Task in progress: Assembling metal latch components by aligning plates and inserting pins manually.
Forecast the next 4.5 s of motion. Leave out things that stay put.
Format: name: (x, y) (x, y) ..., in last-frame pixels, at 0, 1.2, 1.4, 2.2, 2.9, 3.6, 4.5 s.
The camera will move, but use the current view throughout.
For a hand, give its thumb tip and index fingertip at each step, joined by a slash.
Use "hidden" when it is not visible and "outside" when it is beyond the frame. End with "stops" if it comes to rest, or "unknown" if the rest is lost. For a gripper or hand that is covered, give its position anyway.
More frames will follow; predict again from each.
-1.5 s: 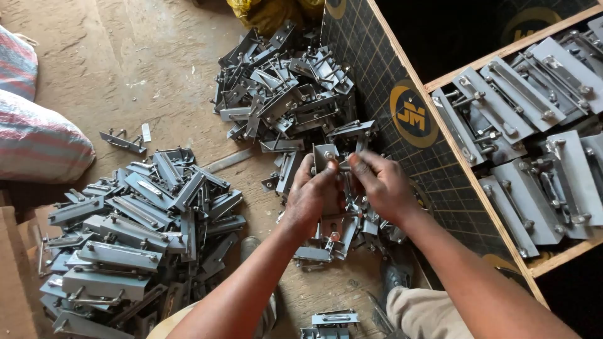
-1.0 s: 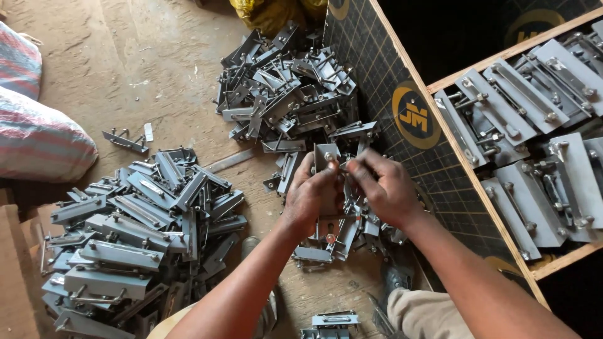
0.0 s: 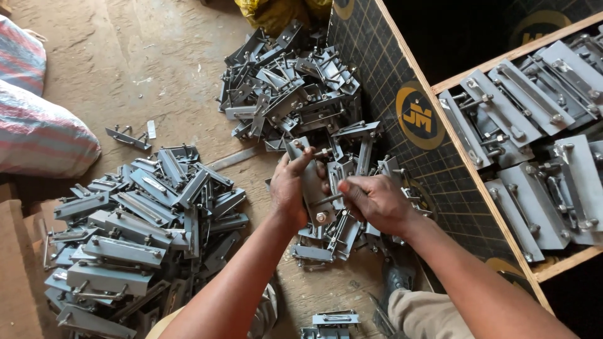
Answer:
left hand: (308, 150)/(307, 152) (315, 152)/(314, 154) (314, 152)/(311, 153) (313, 155)/(310, 157) (304, 148)/(302, 157) (310, 149)/(291, 158) (314, 148)/(297, 151)
right hand: (343, 183)/(353, 209) (335, 190)/(350, 212) (333, 183)/(351, 211) (337, 193)/(352, 213) (345, 182)/(349, 184) (336, 203)/(335, 197) (335, 200)/(344, 226)

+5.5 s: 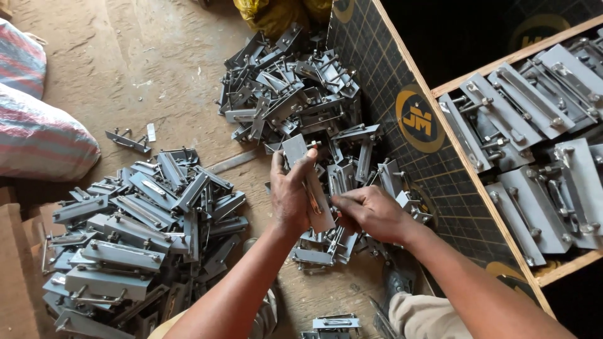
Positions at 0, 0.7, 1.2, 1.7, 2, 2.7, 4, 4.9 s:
gray metal latch assembly with bolts: (308, 184) (334, 208) (333, 210) (326, 193) (339, 198) (300, 174) (137, 151) (137, 151)
left hand: (310, 155)/(296, 156) (351, 182)/(336, 171) (356, 183)/(345, 175) (311, 161)/(334, 161) (317, 172)/(337, 152) (201, 202)/(216, 184) (135, 229)/(108, 219) (180, 193)/(197, 194)
right hand: (337, 198)/(346, 227) (362, 159)/(352, 191) (357, 163)/(354, 188) (350, 164)/(334, 186) (362, 164)/(327, 185) (291, 168)/(268, 170) (203, 135)/(202, 125) (266, 139)/(289, 123)

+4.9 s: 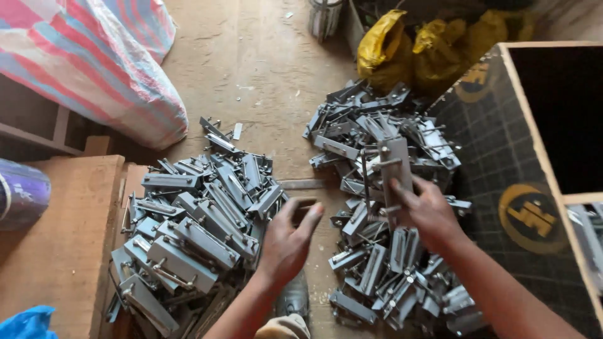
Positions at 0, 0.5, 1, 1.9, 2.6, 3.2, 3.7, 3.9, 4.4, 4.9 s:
gray metal latch assembly with bolts: (396, 181) (477, 288) (465, 270) (433, 250) (432, 249) (434, 250) (408, 241) (404, 241) (411, 243) (415, 247)
left hand: (319, 208)/(323, 213) (463, 233)/(489, 259) (479, 237)/(466, 250) (455, 248)/(431, 234) (441, 253)/(426, 233) (453, 253)/(433, 241) (431, 218)/(398, 229) (432, 219)/(398, 227) (439, 221)/(406, 230) (444, 227)/(412, 241)
right hand: (393, 184)/(406, 174) (519, 258)/(449, 250) (514, 263)/(490, 250) (469, 263)/(472, 255) (475, 259)/(463, 263) (471, 259)/(462, 260) (442, 289)/(438, 272) (442, 283)/(435, 276) (440, 284)/(441, 279) (444, 274)/(434, 287)

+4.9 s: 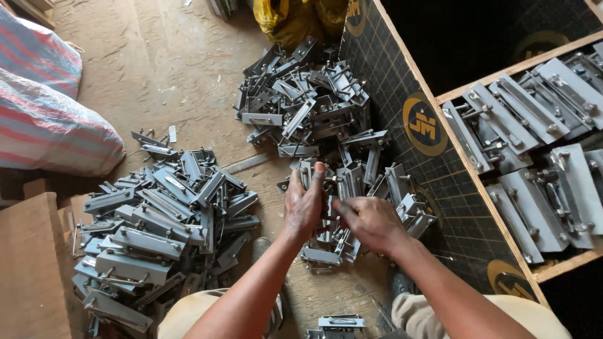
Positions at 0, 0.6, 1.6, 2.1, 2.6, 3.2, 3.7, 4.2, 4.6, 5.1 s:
gray metal latch assembly with bolts: (310, 189) (337, 204) (335, 206) (332, 208) (314, 198) (306, 199) (303, 194) (307, 195) stops
left hand: (318, 163)/(311, 184) (340, 179)/(346, 203) (334, 172)/(348, 205) (335, 172)/(341, 208) (286, 157)/(321, 181) (265, 159)/(306, 177) (256, 162)/(302, 174) (264, 164)/(308, 177) stops
right hand: (339, 204)/(341, 218) (355, 175)/(350, 195) (343, 190)/(348, 188) (349, 182)/(346, 198) (340, 220)/(339, 224) (330, 218)/(337, 223) (332, 229)/(336, 219) (327, 221)/(347, 230) (327, 222)/(345, 229) (328, 226)/(342, 225)

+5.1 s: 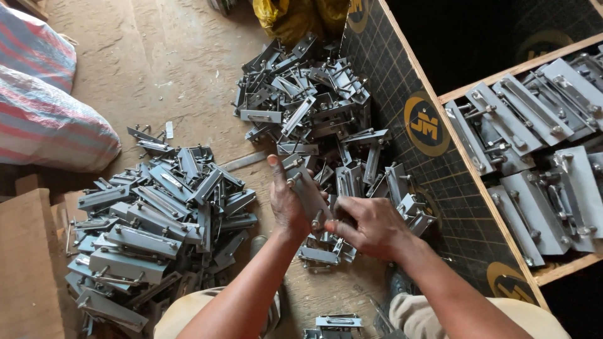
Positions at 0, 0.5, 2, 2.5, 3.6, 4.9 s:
gray metal latch assembly with bolts: (308, 195) (308, 196) (333, 209) (337, 191) (137, 162) (149, 160)
gray metal latch assembly with bolts: (298, 114) (298, 114) (298, 114) (298, 114) (298, 114) (289, 100)
left hand: (265, 161)/(309, 176) (266, 160)/(309, 177) (311, 163)/(332, 168) (278, 167)/(296, 168) (138, 205)/(126, 199) (234, 179)/(233, 171)
right hand: (327, 223)/(341, 223) (328, 224)/(345, 230) (346, 185)/(331, 194) (364, 211)/(351, 193) (134, 170)/(143, 168) (289, 97)/(290, 94)

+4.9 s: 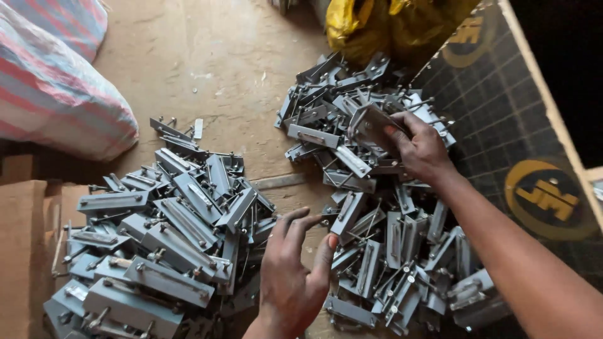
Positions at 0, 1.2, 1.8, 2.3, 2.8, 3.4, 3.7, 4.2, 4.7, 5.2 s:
gray metal latch assembly with bolts: (379, 130) (468, 283) (462, 301) (460, 299) (463, 298) (463, 300) (463, 302) (457, 296) (425, 274) (427, 273)
left hand: (331, 237)/(322, 220) (527, 288)/(494, 279) (524, 287)/(495, 289) (511, 277)/(486, 287) (512, 276)/(491, 293) (511, 282)/(492, 291) (510, 283)/(493, 290) (508, 272)/(488, 279) (444, 233)/(433, 247) (448, 238)/(433, 247)
right hand: (388, 129)/(386, 124) (515, 302)/(496, 284) (537, 303)/(525, 292) (543, 297)/(517, 320) (524, 301)/(520, 293) (523, 314)/(517, 304) (519, 308)/(520, 301) (534, 293)/(508, 302) (498, 333)/(480, 320) (487, 318)/outside

